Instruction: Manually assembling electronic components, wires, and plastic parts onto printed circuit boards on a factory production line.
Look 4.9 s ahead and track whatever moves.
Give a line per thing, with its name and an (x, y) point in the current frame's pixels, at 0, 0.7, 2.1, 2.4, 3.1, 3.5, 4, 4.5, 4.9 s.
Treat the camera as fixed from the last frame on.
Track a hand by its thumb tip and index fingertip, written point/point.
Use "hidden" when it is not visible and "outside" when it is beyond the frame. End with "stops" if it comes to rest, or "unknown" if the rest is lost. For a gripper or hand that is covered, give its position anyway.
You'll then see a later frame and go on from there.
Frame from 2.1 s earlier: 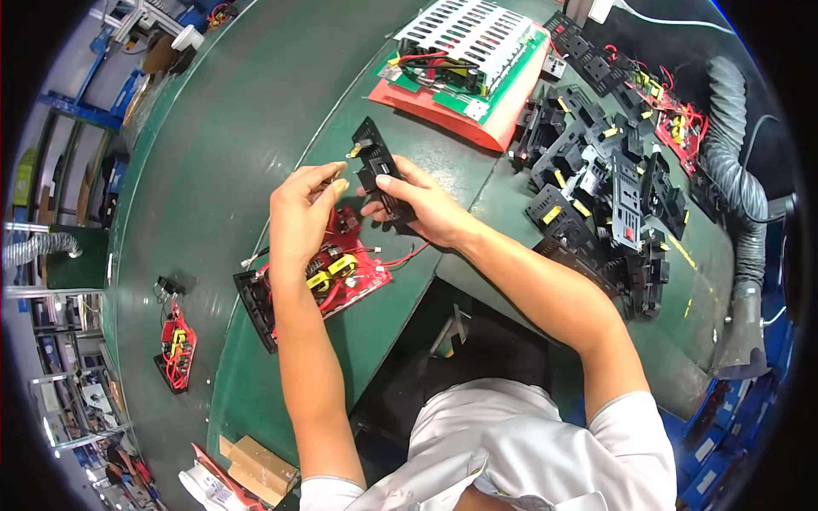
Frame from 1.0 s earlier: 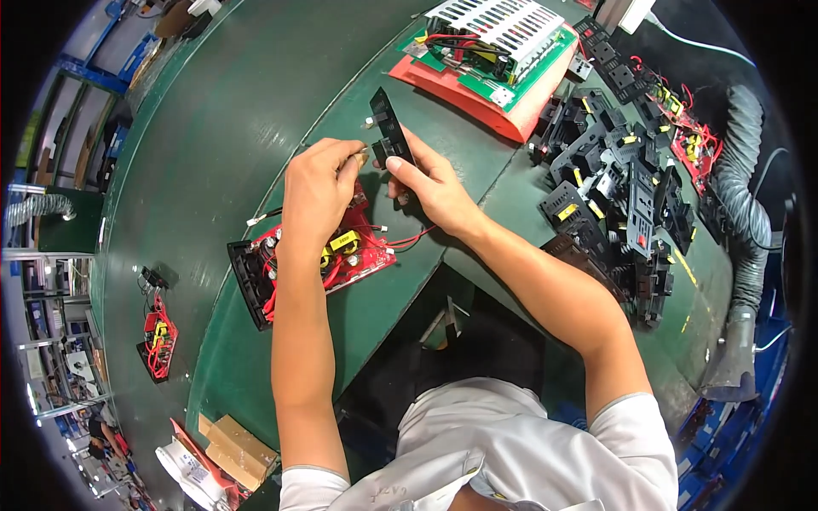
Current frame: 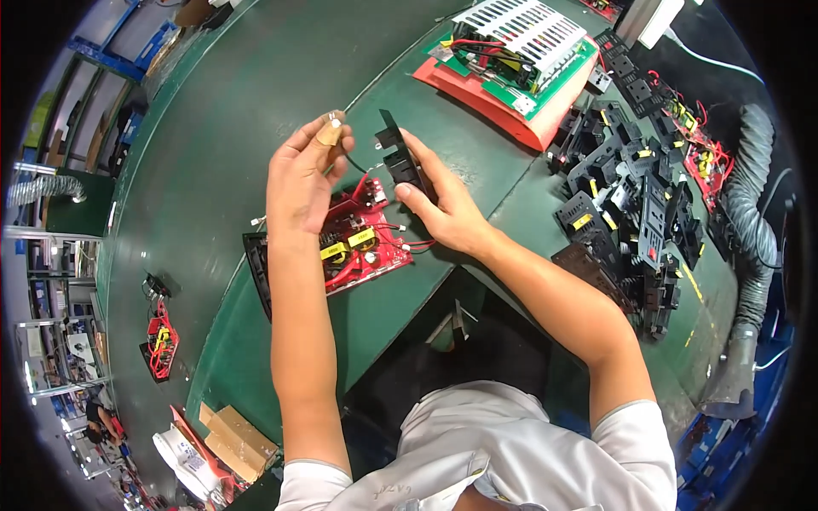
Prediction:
black plastic socket panel: (401, 158) (402, 155) (407, 143) (409, 141) (404, 144) (403, 146) (407, 142) (414, 160) (363, 126)
left hand: (333, 125)/(337, 116) (365, 158)/(370, 149) (266, 190)/(274, 173) (348, 183)/(349, 173) (382, 184)/(385, 172) (375, 191)/(370, 167) (333, 211)/(332, 195) (348, 208)/(347, 192) (353, 209)/(348, 199)
right hand: (398, 188)/(402, 130) (404, 178)/(392, 143) (404, 161)/(396, 134) (405, 157)/(395, 136) (400, 159)/(392, 132) (399, 165)/(394, 136) (403, 161)/(393, 138) (405, 146)/(396, 154) (344, 127)/(362, 133)

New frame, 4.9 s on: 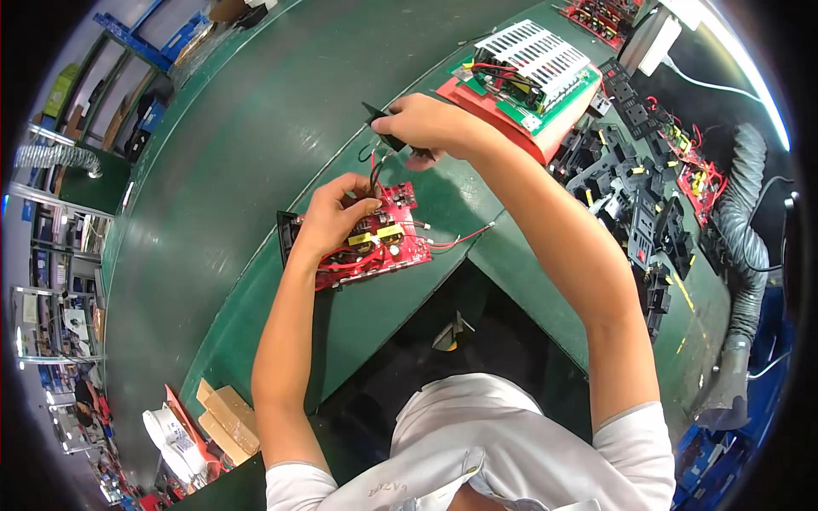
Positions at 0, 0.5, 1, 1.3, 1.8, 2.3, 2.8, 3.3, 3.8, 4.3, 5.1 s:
black plastic socket panel: (390, 132) (422, 151) (433, 149) (436, 149) (428, 157) (404, 154) (409, 170) (408, 161) (416, 160) (411, 158) (409, 169)
black wire with terminal: hidden hidden (389, 161) (398, 163) (392, 172) (375, 173) (380, 183) (378, 180) (385, 176) (382, 177) (373, 171)
left hand: (374, 205)/(370, 196) (364, 186)/(366, 168) (389, 150)/(386, 137) (395, 144)/(391, 130) (394, 162)/(396, 150) (381, 157)/(384, 143) (390, 160)/(392, 148) (388, 161)/(391, 145) (391, 158)/(394, 145) (387, 159)/(391, 146) (304, 169)/(321, 162)
right hand: (374, 131)/(387, 138) (426, 154)/(419, 140) (426, 172)/(431, 133) (423, 175)/(432, 125) (421, 184)/(422, 129) (416, 185)/(411, 127) (419, 191)/(419, 133) (421, 187)/(422, 132) (427, 182)/(427, 129) (421, 189)/(419, 134) (473, 328)/(467, 314)

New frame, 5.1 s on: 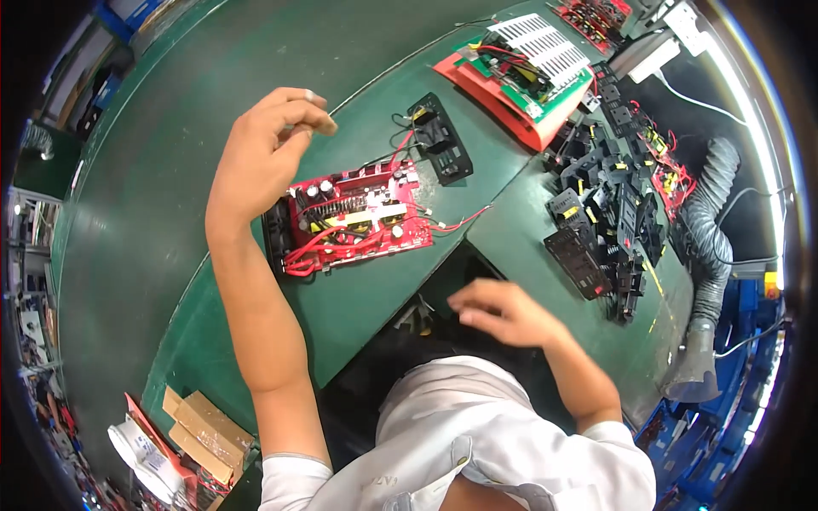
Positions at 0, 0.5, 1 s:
left hand: (299, 127)/(320, 121) (367, 161)/(372, 131) (352, 147)/(361, 133)
right hand: (469, 309)/(461, 295) (535, 322)/(537, 316) (522, 351)/(517, 356)

